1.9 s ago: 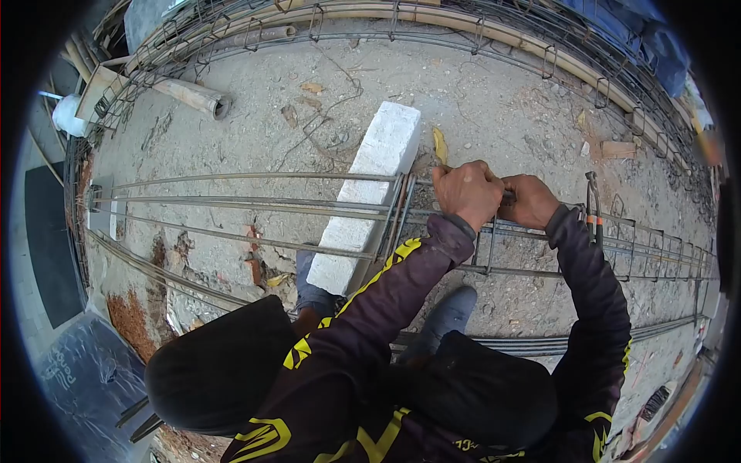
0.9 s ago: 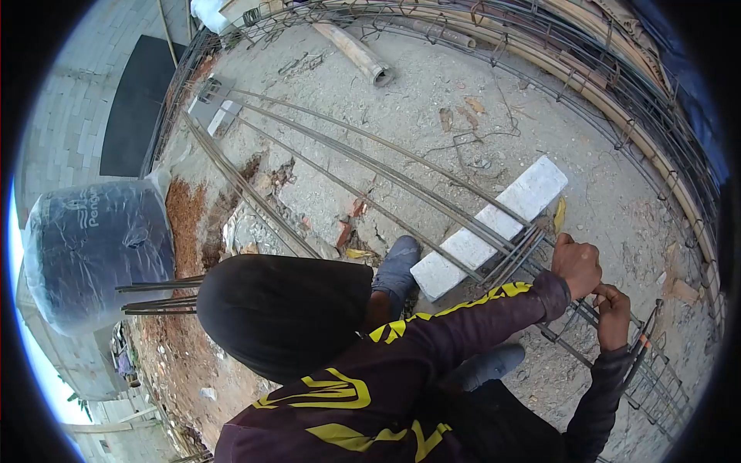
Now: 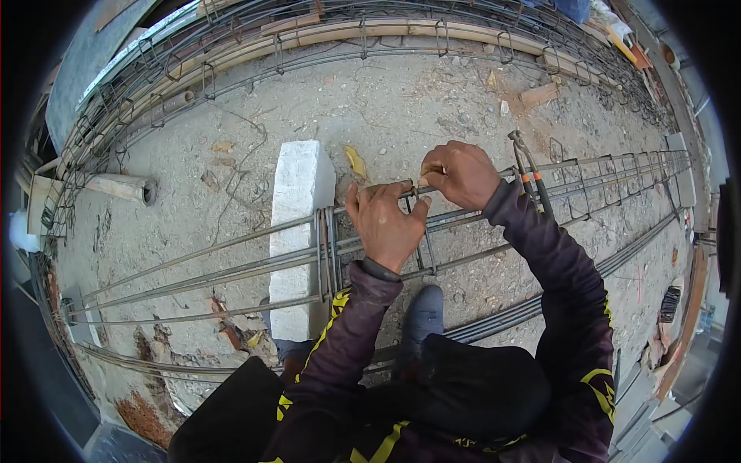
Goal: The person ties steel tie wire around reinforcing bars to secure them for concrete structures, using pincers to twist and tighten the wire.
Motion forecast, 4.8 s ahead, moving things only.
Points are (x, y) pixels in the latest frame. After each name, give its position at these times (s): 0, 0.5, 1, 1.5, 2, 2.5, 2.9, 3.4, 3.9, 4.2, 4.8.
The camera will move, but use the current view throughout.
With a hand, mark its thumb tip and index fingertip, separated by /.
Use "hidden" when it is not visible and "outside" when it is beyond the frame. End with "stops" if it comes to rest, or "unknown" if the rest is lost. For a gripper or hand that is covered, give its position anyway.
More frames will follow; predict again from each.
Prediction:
pincers with orange and black handles: (531, 179) (531, 179) (531, 179) (536, 180) (578, 189) (501, 154) (450, 133) (426, 125) (420, 134) (412, 152) (453, 144)
piece of steel tie wire: (417, 186) (407, 179) (417, 168) (413, 176) (413, 176) (413, 176) (413, 175) (403, 185) (412, 189) (425, 194) (385, 190)
left hand: (420, 200)/(407, 189) (414, 196)/(405, 191) (420, 195)/(407, 191) (427, 211)/(393, 210) (428, 211)/(411, 212) (422, 207)/(418, 207) (422, 207)/(415, 205) (421, 208)/(412, 201) stops
right hand: (429, 179)/(430, 173) (408, 166)/(405, 166) (426, 152)/(429, 137) (525, 208)/(541, 185) (558, 209)/(542, 180) (519, 162)/(504, 142) (482, 113)/(431, 115) (445, 98)/(397, 112) (417, 118)/(408, 116) (410, 144)/(400, 145) (483, 152)/(490, 136)

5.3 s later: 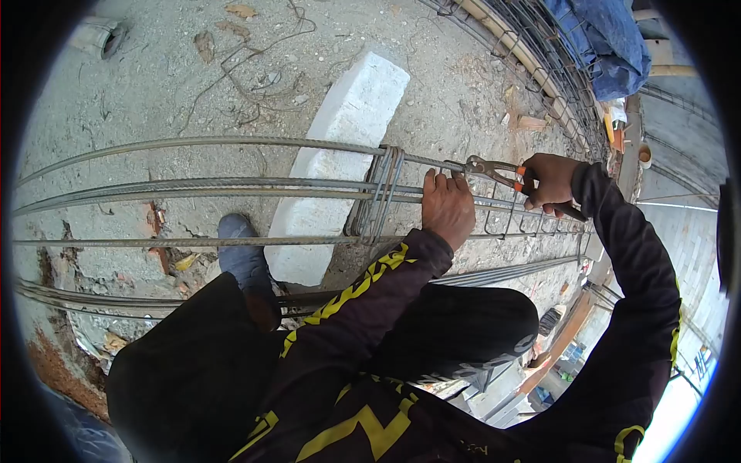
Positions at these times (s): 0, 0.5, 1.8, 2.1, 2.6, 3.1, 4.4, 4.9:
pincers with orange and black handles: (518, 181) (513, 190) (546, 168) (548, 172) (543, 131) hidden (516, 211) (509, 212)
left hand: (460, 193)/(454, 177) (465, 202)/(458, 183) (533, 175)/(534, 144) (537, 172)/(537, 147) (548, 143)/(532, 103) (550, 163)/(541, 141) (665, 157)/(668, 107) (223, 307)/(230, 299)
right hand: (534, 209)/(535, 194) (525, 219)/(528, 208) (561, 201)/(564, 185) (559, 177)/(558, 158) (556, 118)/(550, 94) (552, 164)/(555, 149) (516, 242)/(510, 217) (504, 234)/(499, 234)

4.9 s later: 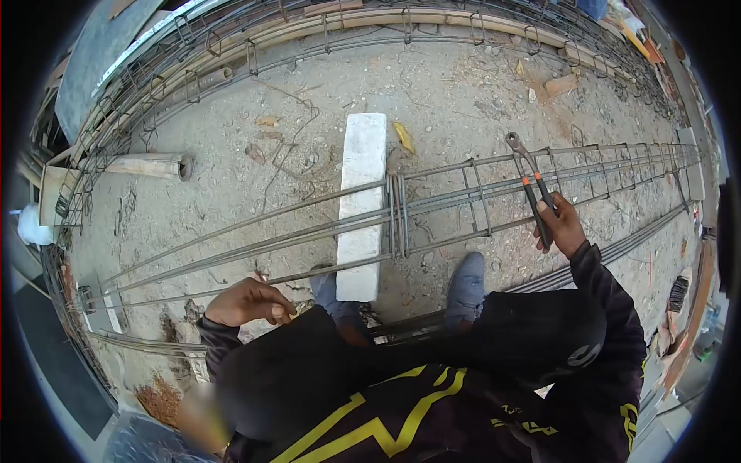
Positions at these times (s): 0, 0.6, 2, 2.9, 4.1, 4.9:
bunch of loose steel stirrups: (397, 215) (397, 215) (342, 223) (296, 232) (326, 234) (322, 237)
long rebar cage: (475, 194) (460, 195) hidden hidden (433, 191) (476, 191)
white concrete block: (362, 206) (362, 206) (362, 206) (362, 206) (397, 200) (395, 206)
left hand: (282, 311)/(292, 310) (226, 258)/(236, 227) unknown
right hand: (539, 206)/(540, 208) (407, 241)/(416, 205) (321, 236)/(333, 216) (281, 264)/(291, 239) (398, 289)/(442, 253) (334, 274)/(323, 236)

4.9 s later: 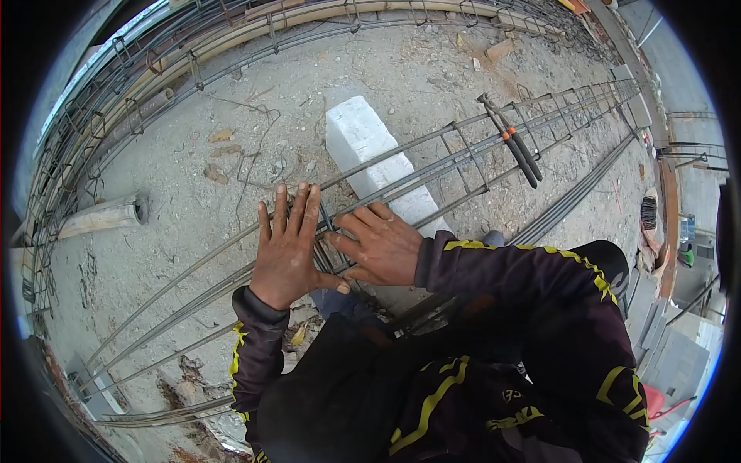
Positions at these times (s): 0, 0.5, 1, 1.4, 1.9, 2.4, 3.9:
piece of steel tie wire: hidden hidden hidden (537, 202) (542, 171) (588, 180) (672, 123)
bunch of loose steel stirrups: (324, 237) (356, 224) (358, 207) (375, 214) (389, 221) stops
left hand: (342, 290)/(314, 189) (367, 274)/(349, 179) (382, 257)/(365, 175) (390, 259)/(370, 174) (464, 200)/(466, 110) (605, 165)/(608, 135) (665, 89)/(649, 88)
right hand: (353, 272)/(333, 233) (384, 253)/(366, 220) (511, 269)/(496, 246) (533, 194)/(532, 187) (521, 157)/(521, 151) (585, 184)/(587, 178) (647, 126)/(648, 119)

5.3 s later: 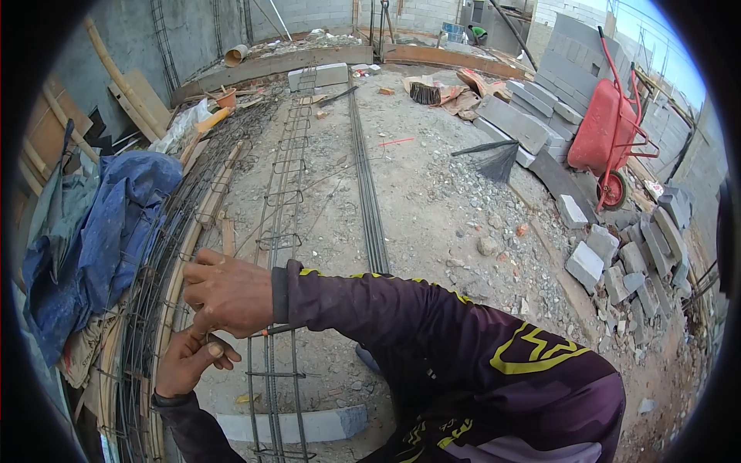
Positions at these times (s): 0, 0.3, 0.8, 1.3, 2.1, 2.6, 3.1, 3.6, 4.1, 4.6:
piece of steel tie wire: (197, 328) (177, 299) (183, 312) (190, 297) (181, 301) (182, 293) (172, 310) (151, 317) (161, 314) (154, 314)
left hand: (218, 341)/(228, 332) (174, 306)/(188, 289) (162, 291)/(181, 272) (174, 287)/(187, 289) (173, 297)/(180, 308) (172, 297)/(178, 294) (167, 305)/(173, 312) (163, 308)/(168, 315) (161, 307)/(165, 312) (145, 303)/(170, 307)
right hand: (215, 327)/(208, 331) (195, 293)/(188, 267) (200, 315)/(189, 312) (200, 307)/(195, 289) (203, 305)/(206, 302) (195, 296)/(198, 290) (189, 320)/(192, 309) (184, 318)/(185, 308) (182, 312)/(184, 308) (177, 311)/(183, 311)

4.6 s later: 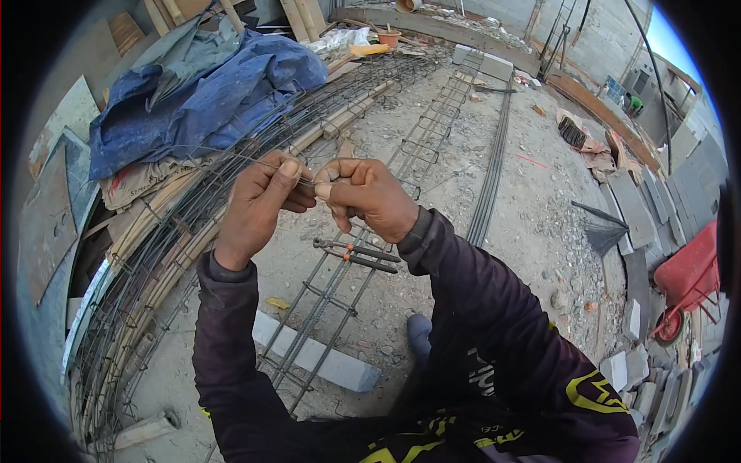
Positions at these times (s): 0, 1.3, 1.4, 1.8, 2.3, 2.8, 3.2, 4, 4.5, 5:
piece of steel tie wire: (295, 176) (322, 162) (321, 170) (277, 172) (243, 144) (354, 200) (362, 213) (318, 184) (377, 158) (414, 173)
left hand: (292, 160)/(308, 180) (302, 154)/(322, 160) (311, 158)/(330, 160) (237, 131)/(261, 125) (186, 127)/(217, 113) (384, 199)/(406, 191) (384, 207)/(403, 183) (274, 144)/(299, 133) (303, 176)/(336, 149) (387, 209)/(403, 189)
right hand: (319, 188)/(321, 193) (354, 151)/(348, 145) (343, 165)/(342, 162) (316, 201)/(331, 203) (337, 171)/(345, 197) (473, 103)/(449, 122) (458, 97)/(437, 125) (323, 202)/(343, 208) (456, 102)/(424, 114) (456, 98)/(434, 121)

